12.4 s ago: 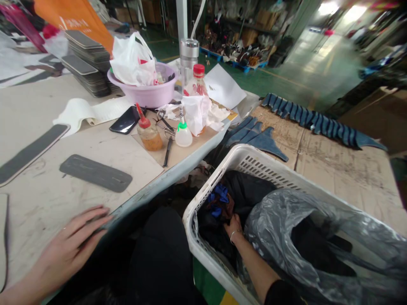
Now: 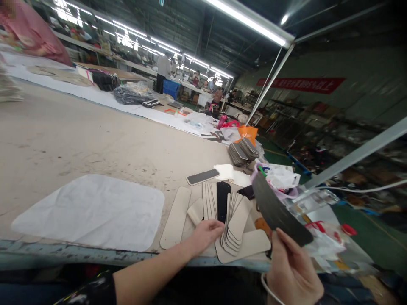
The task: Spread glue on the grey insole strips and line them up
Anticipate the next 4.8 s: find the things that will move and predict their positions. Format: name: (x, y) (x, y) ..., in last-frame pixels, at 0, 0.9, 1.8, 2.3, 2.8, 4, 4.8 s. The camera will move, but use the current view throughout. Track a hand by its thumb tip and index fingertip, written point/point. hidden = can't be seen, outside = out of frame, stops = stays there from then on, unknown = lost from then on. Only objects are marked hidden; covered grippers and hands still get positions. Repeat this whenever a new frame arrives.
beige insole piece: (176, 218) (176, 218) (176, 218) (176, 218) (176, 218) (165, 218) (125, 224)
dark grey insole strip: (279, 212) (192, 245) (202, 241) (178, 252) (129, 240) (94, 220) (123, 257)
dark grey insole strip: hidden hidden (199, 240) (241, 258) (256, 205) (244, 222) (244, 222)
left hand: (224, 231)/(227, 229) (190, 265)/(198, 254) (192, 273)/(192, 259) (160, 249)/(167, 245) (110, 247)/(128, 239) (67, 236)/(94, 219) (85, 273)/(109, 254)
right hand: (269, 235)/(275, 231) (198, 271)/(203, 262) (198, 286)/(192, 280) (252, 268)/(250, 268) (262, 230)/(261, 229) (160, 241)/(161, 239) (176, 256)/(178, 248)

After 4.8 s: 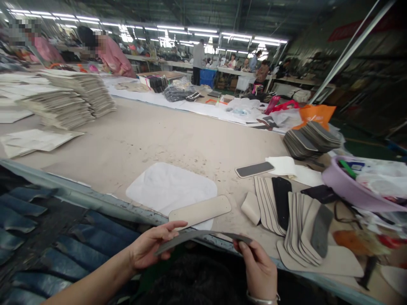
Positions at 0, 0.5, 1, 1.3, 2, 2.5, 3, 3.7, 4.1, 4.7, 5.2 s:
dark grey insole strip: (203, 235) (204, 217) (200, 212) (199, 213) (201, 213) (200, 213) (201, 213) (201, 213) (199, 215) (197, 205) (199, 206)
left hand: (172, 236)/(183, 227) (175, 221)/(172, 225) (178, 216)/(171, 223) (176, 217)/(169, 225) (174, 218)/(171, 225) (175, 217)/(169, 225) (175, 218)/(170, 225) (174, 221)/(170, 215) (172, 223)/(169, 218) (171, 201)/(170, 196) (170, 198)/(172, 194)
right hand: (239, 244)/(239, 238) (235, 216)/(234, 216) (228, 203)/(229, 209) (227, 204)/(229, 210) (226, 204)/(229, 211) (226, 204)/(228, 210) (227, 205)/(229, 211) (226, 205)/(229, 212) (226, 205)/(230, 209) (224, 208)/(228, 207) (224, 211)/(227, 207)

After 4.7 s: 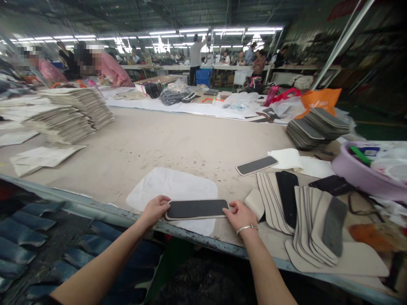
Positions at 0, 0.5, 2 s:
left hand: (171, 206)/(170, 201) (170, 202)/(172, 198) (194, 220)/(192, 209)

